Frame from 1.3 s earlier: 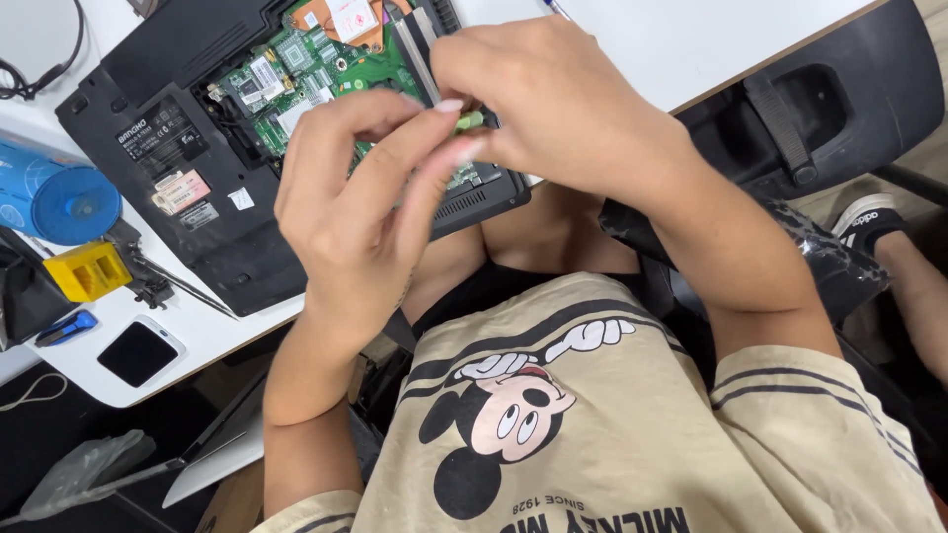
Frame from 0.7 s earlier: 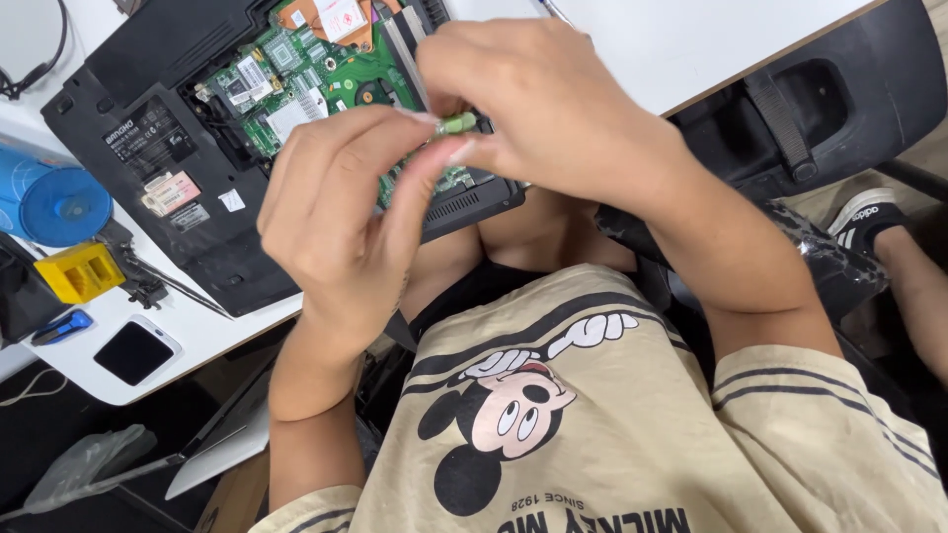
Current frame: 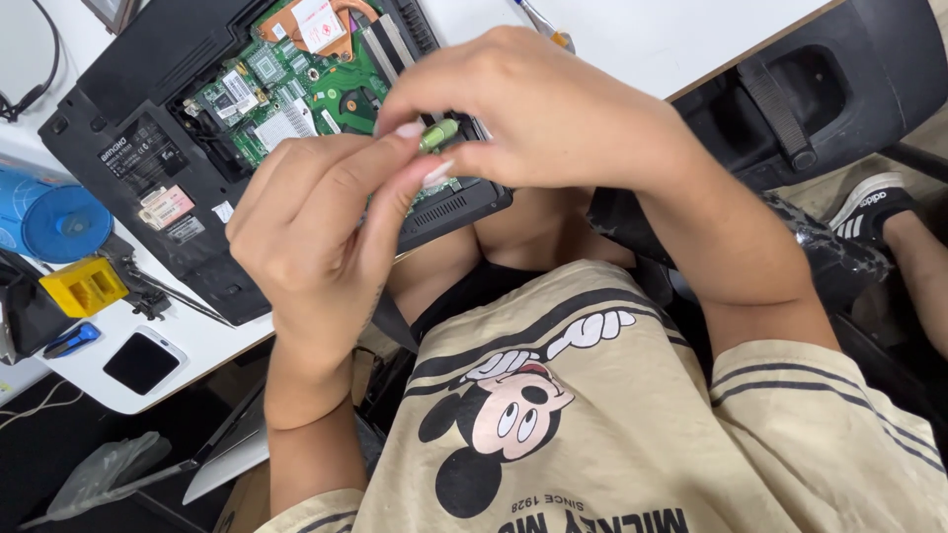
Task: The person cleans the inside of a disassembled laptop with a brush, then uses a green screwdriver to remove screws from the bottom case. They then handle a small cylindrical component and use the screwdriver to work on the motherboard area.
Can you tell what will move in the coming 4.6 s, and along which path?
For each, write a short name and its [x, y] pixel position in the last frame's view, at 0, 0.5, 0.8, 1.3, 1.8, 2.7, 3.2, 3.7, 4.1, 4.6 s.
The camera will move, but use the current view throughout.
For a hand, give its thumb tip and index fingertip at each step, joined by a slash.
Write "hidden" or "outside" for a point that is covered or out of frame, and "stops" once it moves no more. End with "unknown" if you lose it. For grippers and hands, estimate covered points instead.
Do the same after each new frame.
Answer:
left hand: [429, 152]/[409, 141] [425, 146]/[386, 118] [407, 155]/[422, 142] [421, 159]/[438, 159] [428, 152]/[404, 131] [401, 160]/[437, 146] [421, 145]/[435, 133] [436, 162]/[406, 142] [419, 173]/[417, 140] [432, 166]/[424, 140]
right hand: [425, 159]/[413, 139] [401, 153]/[431, 118] [436, 155]/[432, 146] [439, 153]/[422, 141] [412, 169]/[451, 127] [450, 156]/[445, 162] [443, 150]/[436, 137] [420, 177]/[432, 136] [427, 170]/[438, 134] [436, 157]/[437, 159]

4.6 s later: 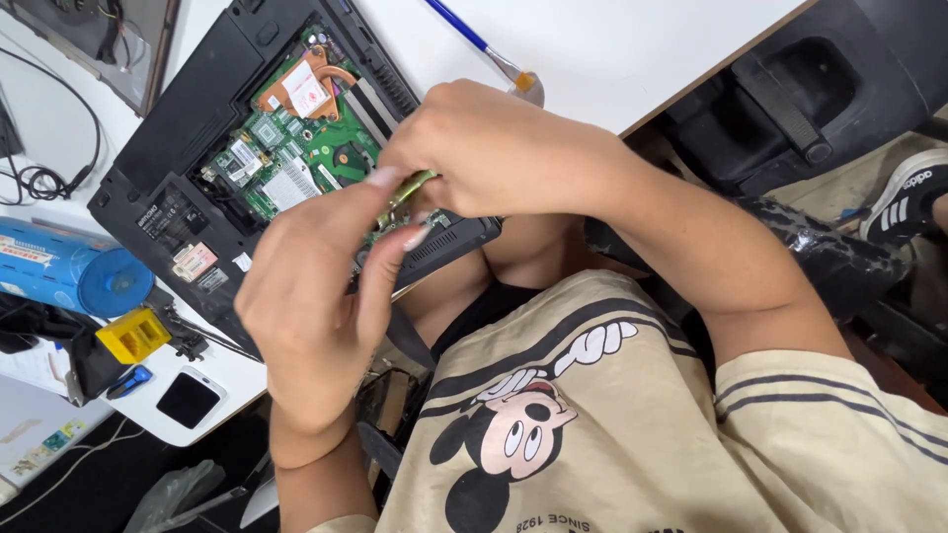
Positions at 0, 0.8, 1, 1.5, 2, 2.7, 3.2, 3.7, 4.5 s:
green screwdriver: [406, 190] [408, 187] [408, 189] [408, 187] [404, 183] [404, 192] [412, 189] [419, 186] [475, 39]
left hand: [400, 222]/[390, 200] [399, 215]/[376, 211] [389, 225]/[393, 211] [409, 216]/[384, 196] [377, 217]/[410, 199] [397, 214]/[381, 198] [375, 219]/[386, 205] [344, 251]/[321, 225] [249, 287]/[246, 281]
right hand: [422, 200]/[421, 203] [407, 215]/[414, 184] [424, 197]/[397, 208] [424, 195]/[404, 196] [436, 181]/[405, 201] [421, 191]/[394, 201] [415, 177]/[399, 172] [404, 189]/[398, 182] [453, 28]/[464, 1]

